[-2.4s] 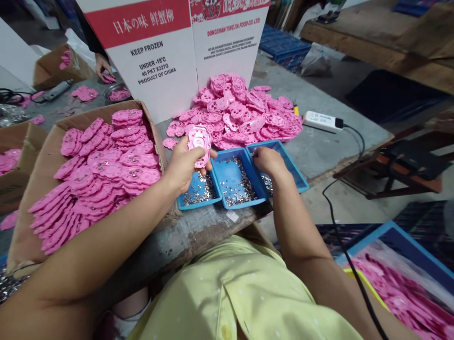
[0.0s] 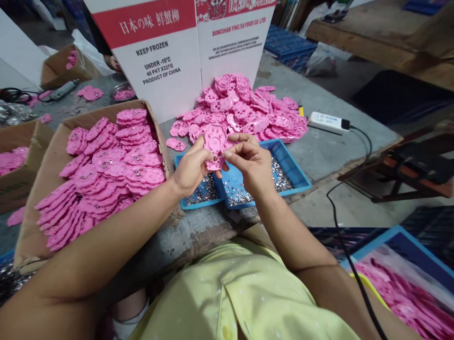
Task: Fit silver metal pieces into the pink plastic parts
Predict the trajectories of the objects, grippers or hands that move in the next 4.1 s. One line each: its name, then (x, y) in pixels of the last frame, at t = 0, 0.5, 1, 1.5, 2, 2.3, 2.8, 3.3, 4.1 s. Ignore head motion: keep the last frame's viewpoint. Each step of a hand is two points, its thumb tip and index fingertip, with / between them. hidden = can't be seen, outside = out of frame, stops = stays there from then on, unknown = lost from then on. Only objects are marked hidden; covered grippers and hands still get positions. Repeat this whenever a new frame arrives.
small silver metal piece: hidden hidden hidden hidden hidden hidden hidden (270, 139) (228, 151)
left hand: (218, 158)/(223, 137) (218, 160)/(225, 137) (219, 162)/(225, 141) (229, 165)/(226, 144) (225, 167)/(224, 147) (226, 164)/(222, 146) (224, 163)/(222, 146) (220, 139)/(222, 139) (228, 157)/(222, 124)
right hand: (221, 151)/(227, 160) (219, 154)/(226, 163) (219, 156)/(226, 163) (243, 139)/(248, 140) (262, 168)/(258, 168) (263, 157)/(262, 157) (266, 153)/(267, 154) (269, 139)/(274, 141) (227, 148)/(233, 157)

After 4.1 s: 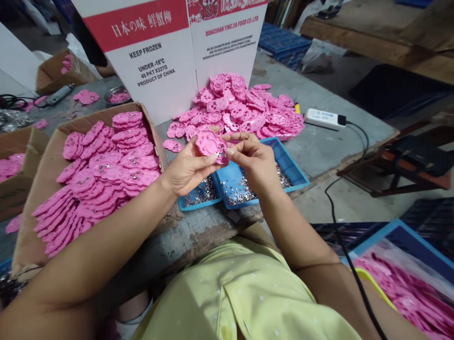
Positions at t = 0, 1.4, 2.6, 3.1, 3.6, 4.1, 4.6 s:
pink plastic part: (211, 146) (203, 146) (60, 155) (71, 174) (71, 175) hidden hidden
left hand: (223, 158)/(217, 125) (216, 161)/(212, 140) (70, 159)/(64, 147) (74, 173)/(67, 172) (65, 168)/(60, 163) (79, 165)/(80, 165) (206, 140)/(211, 131)
right hand: (222, 149)/(229, 157) (221, 162)/(227, 167) (219, 248)/(225, 251) (219, 248)/(225, 251) (219, 248)/(225, 251) (216, 247)/(221, 249) (245, 141)/(242, 137)

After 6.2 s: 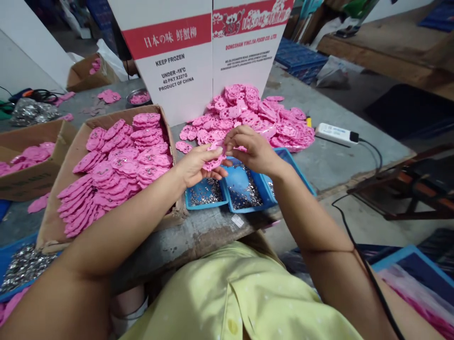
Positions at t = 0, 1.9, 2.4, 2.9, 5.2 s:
pink plastic part: (215, 159) (244, 167) (242, 169) (255, 186) (220, 159)
right hand: (224, 152)/(228, 155) (257, 155)/(254, 151) (256, 157)/(249, 153) (263, 168)/(246, 164) unknown

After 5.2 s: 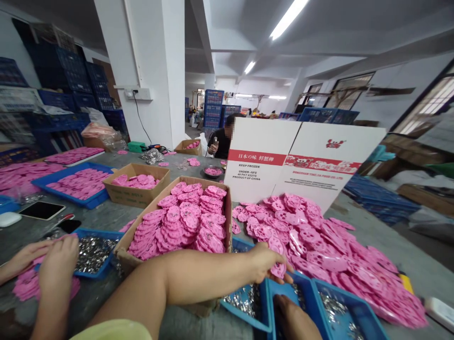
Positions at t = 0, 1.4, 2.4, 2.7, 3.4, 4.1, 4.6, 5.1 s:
pink plastic part: (277, 259) (276, 262) (282, 265) (284, 262) (290, 248) (296, 249) (302, 257) (308, 261)
small silver metal piece: hidden (288, 296) (298, 279) (299, 275) (304, 265) (310, 270) (314, 268) (316, 272)
left hand: (285, 265)/(291, 265) (284, 264)/(290, 269) (300, 288)/(296, 280) (313, 287)/(297, 277) (315, 277)/(302, 262) (325, 278)/(306, 264) (311, 273)/(309, 256) (318, 281)/(323, 252)

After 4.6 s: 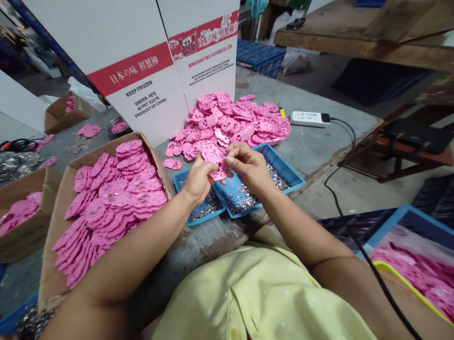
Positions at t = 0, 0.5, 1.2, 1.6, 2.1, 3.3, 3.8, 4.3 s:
pink plastic part: (214, 160) (219, 158) (221, 161) (222, 162) (223, 165) (220, 163) (215, 163) (215, 163)
left hand: (222, 167)/(218, 154) (228, 168)/(226, 142) (230, 171)/(227, 155) (231, 172)/(227, 158) (231, 175)/(229, 160) (228, 173)/(225, 160) (221, 159)/(219, 157) (216, 149)/(220, 157)
right hand: (222, 159)/(229, 163) (225, 161)/(230, 166) (227, 162)/(231, 167) (227, 164)/(231, 168) (228, 167)/(233, 170) (255, 154)/(253, 153) (258, 167)/(254, 166) (259, 163)/(255, 160)

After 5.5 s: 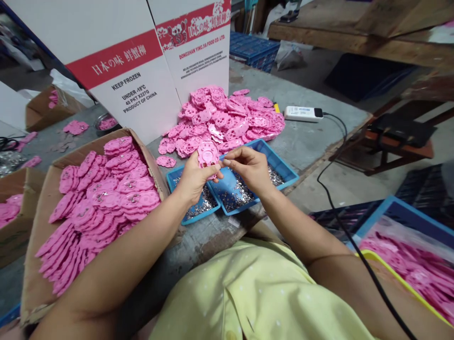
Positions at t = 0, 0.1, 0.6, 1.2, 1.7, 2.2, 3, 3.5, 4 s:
left hand: (224, 166)/(212, 157) (222, 165)/(210, 156) (219, 163)/(206, 153) (213, 164)/(214, 144) (214, 164)/(216, 139) (215, 164)/(216, 138) (215, 163)/(214, 135) (214, 163)/(215, 136) (223, 167)/(217, 145)
right hand: (221, 162)/(226, 162) (219, 162)/(222, 164) (217, 162)/(216, 161) (217, 155)/(223, 161) (215, 160)/(222, 166) (216, 160)/(222, 165) (218, 159)/(224, 164) (213, 158)/(221, 155) (244, 152)/(243, 149)

